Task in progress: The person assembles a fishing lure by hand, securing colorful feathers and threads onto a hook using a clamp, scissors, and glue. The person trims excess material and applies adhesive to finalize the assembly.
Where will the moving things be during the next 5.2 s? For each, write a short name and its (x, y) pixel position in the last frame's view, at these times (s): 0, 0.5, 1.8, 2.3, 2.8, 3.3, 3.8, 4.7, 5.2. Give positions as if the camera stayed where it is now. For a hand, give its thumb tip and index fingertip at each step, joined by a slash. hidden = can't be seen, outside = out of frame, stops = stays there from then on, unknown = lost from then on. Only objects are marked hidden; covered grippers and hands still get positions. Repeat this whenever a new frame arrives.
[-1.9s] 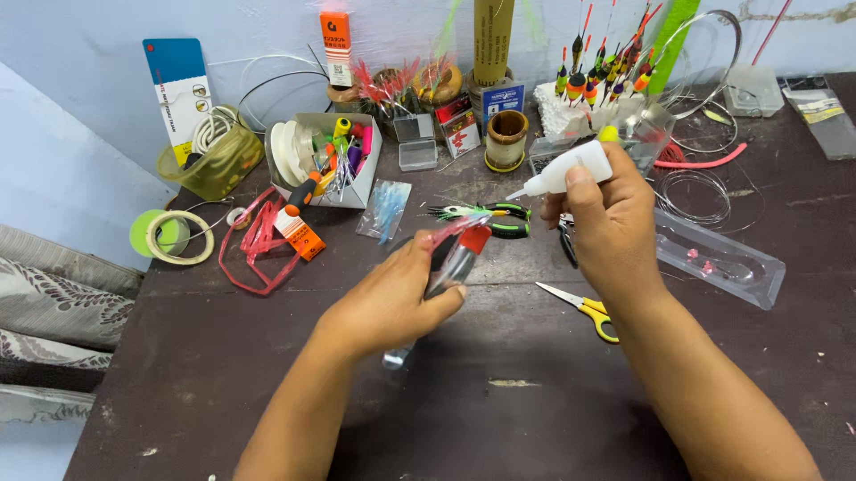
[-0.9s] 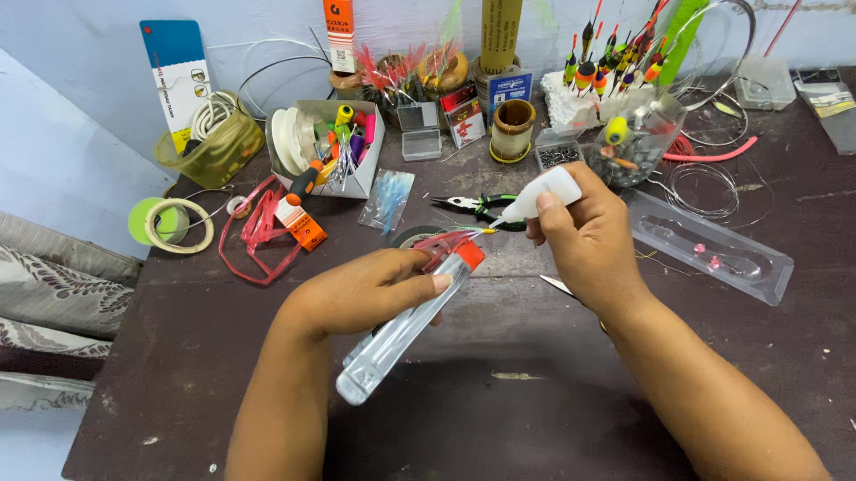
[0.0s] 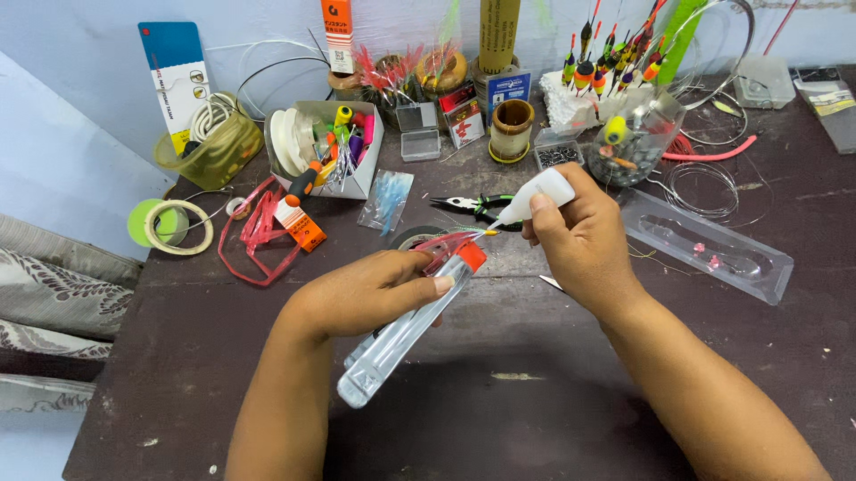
metal spring clamp with red tips: (408, 326) (408, 326) (410, 326) (408, 326) (404, 326) (401, 327) (399, 324) (393, 285) (422, 306)
red feathered fishing lure: (456, 239) (456, 239) (456, 239) (452, 238) (451, 238) (448, 236) (442, 235) (441, 221) (472, 234)
white glue bottle: (535, 196) (535, 196) (534, 197) (533, 196) (530, 198) (530, 199) (543, 197) (511, 287) (482, 295)
left hand: (453, 283)/(440, 301) (449, 283)/(437, 299) (446, 284)/(430, 298) (444, 281)/(425, 300) (446, 280)/(423, 299) (442, 281)/(421, 300) (440, 277)/(418, 294) (444, 236)/(433, 283) (468, 231)/(452, 281)
right hand: (537, 195)/(525, 200) (536, 194)/(524, 197) (534, 196)/(523, 197) (536, 197)/(525, 199) (535, 198)/(522, 201) (531, 199)/(520, 200) (535, 201)/(537, 189) (481, 291)/(477, 265) (436, 276)/(441, 268)

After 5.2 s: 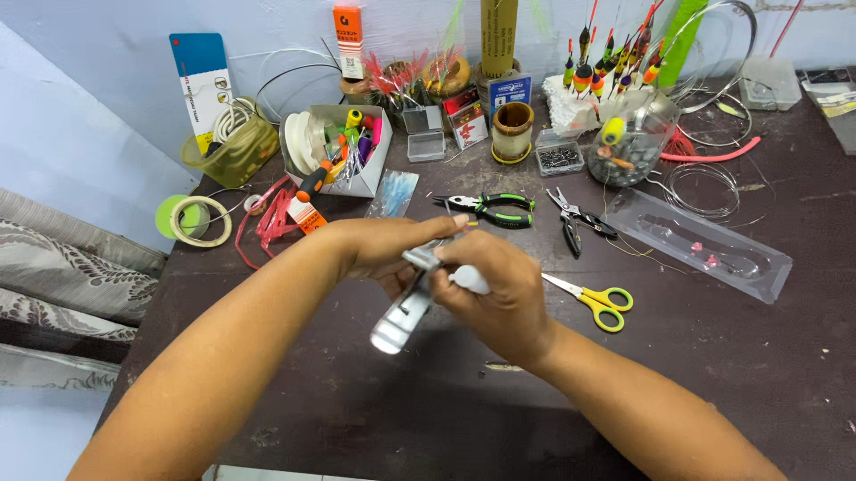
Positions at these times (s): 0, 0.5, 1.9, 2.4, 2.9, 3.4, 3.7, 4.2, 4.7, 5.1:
metal spring clamp with red tips: (417, 291) (444, 258) (346, 218) (348, 228) (347, 230) (351, 230) (351, 230) (353, 230) (343, 227) (343, 221)
red feathered fishing lure: (465, 224) hidden (430, 217) (435, 219) (440, 220) (441, 222) (441, 223) (443, 224) (437, 222) (430, 220)
white glue bottle: (469, 279) (504, 225) (529, 215) (525, 207) (529, 202) (526, 206) (523, 208) (518, 210) stops
left hand: (463, 222)/(450, 273) (433, 337)/(405, 203) (262, 235)/(293, 150) (276, 254)/(310, 156) (273, 257)/(306, 159) (276, 255)/(312, 159) (277, 256)/(312, 159) (278, 255)/(313, 160) (270, 255)/(302, 157) (264, 244)/(300, 149)
right hand: (428, 261)/(432, 253) (469, 204)/(484, 210) (530, 229)/(524, 213) (525, 221)/(526, 203) (537, 208)/(528, 199) (532, 214)/(524, 204) (527, 216)/(521, 207) (523, 220)/(517, 212) stops

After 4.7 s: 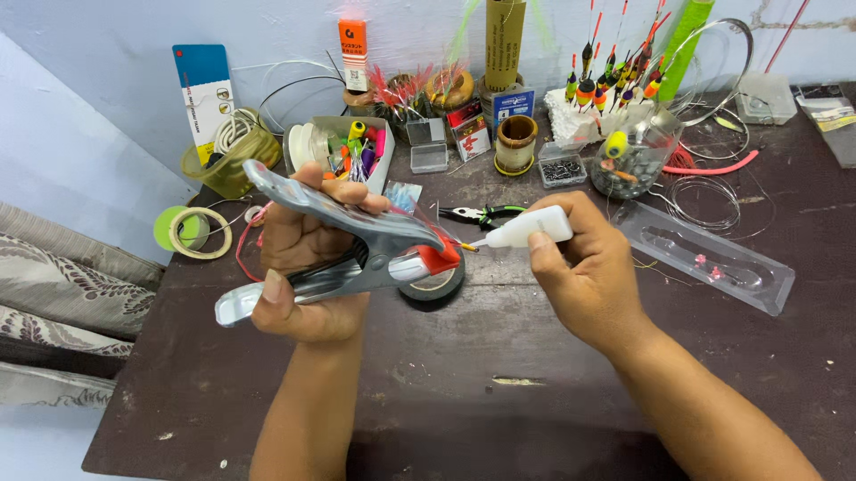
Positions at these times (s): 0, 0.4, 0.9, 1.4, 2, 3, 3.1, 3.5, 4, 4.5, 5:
metal spring clamp with red tips: (354, 246) (354, 239) (351, 218) (349, 218) (351, 218) (357, 219) (359, 219) (365, 219) (359, 220) (357, 221) (293, 205)
red feathered fishing lure: (449, 240) (442, 238) (420, 225) (408, 228) (408, 228) (410, 227) (412, 227) (417, 229) (414, 228) (412, 229) (359, 215)
white glue bottle: (530, 228) (524, 229) (530, 218) (511, 241) (473, 272) (479, 263) (478, 264) (469, 268) (473, 265) (485, 257) (553, 198)
left hand: (281, 275)/(313, 175) (274, 264)/(311, 166) (259, 216)/(303, 142) (261, 217)/(302, 152) (268, 222)/(302, 149) (289, 228)/(312, 155) (293, 229)/(316, 154) (301, 230)/(323, 156) (293, 229)/(320, 156) (288, 233)/(314, 155) (194, 226)/(230, 150)
right hand: (536, 236)/(530, 227) (529, 237)/(524, 228) (536, 226)/(533, 214) (509, 254)/(515, 243) (468, 285)/(459, 282) (474, 276)/(472, 275) (472, 277)/(469, 276) (463, 283)/(459, 278) (469, 279)/(464, 276) (478, 271)/(480, 268) (549, 210)/(550, 204)

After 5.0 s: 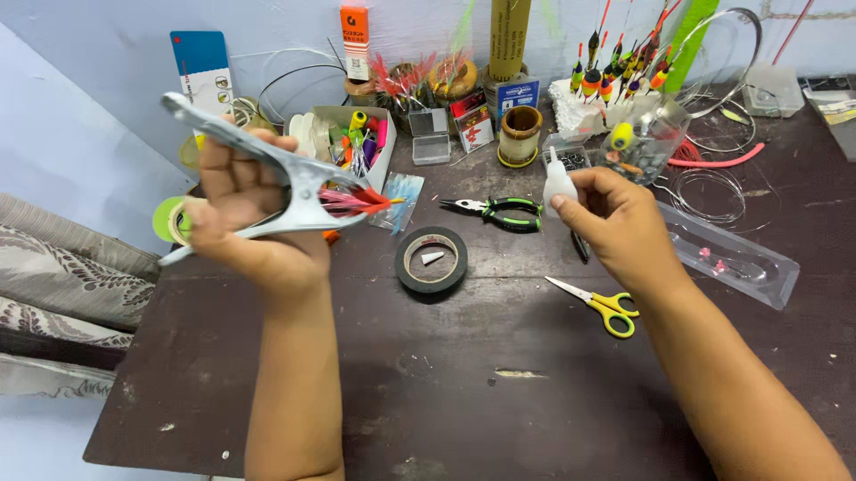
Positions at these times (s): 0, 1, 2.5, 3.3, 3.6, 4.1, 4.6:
metal spring clamp with red tips: (294, 191) (238, 206) (248, 209) (250, 210) (252, 211) (260, 215) (300, 210)
red feathered fishing lure: (361, 202) (320, 208) (326, 211) (329, 211) (331, 212) (337, 214) (365, 213)
white glue bottle: (558, 187) (494, 216) (494, 233) stops
small white glue cap: (432, 257) (432, 257) (432, 257) (432, 257) (432, 257) (423, 258) (477, 230)
left hand: (194, 212)/(230, 134) (105, 240)/(157, 129) (113, 242)/(171, 130) (114, 245)/(175, 129) (118, 245)/(175, 128) (128, 249)/(180, 129) (184, 233)/(233, 130)
right hand: (553, 199)/(554, 193) (502, 225)/(490, 214) (496, 240)/(501, 236) (499, 246)/(500, 232) (500, 245)/(516, 220) (438, 261)/(431, 258) (486, 245)/(475, 226)

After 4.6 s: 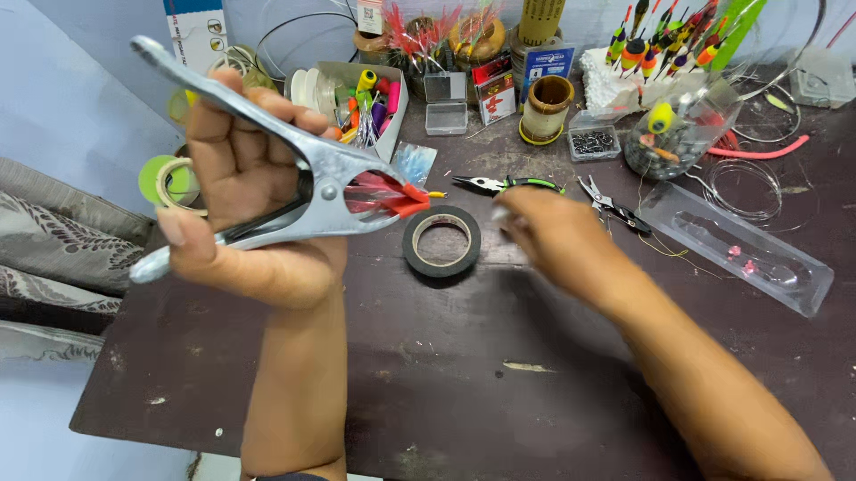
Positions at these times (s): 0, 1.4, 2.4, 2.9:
metal spring clamp with red tips: (314, 188) (313, 186) (309, 183) (327, 173)
red feathered fishing lure: (391, 196) (388, 193) (386, 191) (400, 177)
small white glue cap: (500, 214) hidden hidden (520, 202)
left hand: (171, 214)/(233, 84) (172, 208)/(234, 79) (168, 208)/(230, 80) (273, 170)/(243, 72)
right hand: (508, 231)/(497, 209) (532, 213)/(524, 210) (520, 213)/(511, 188) (561, 165)/(560, 143)

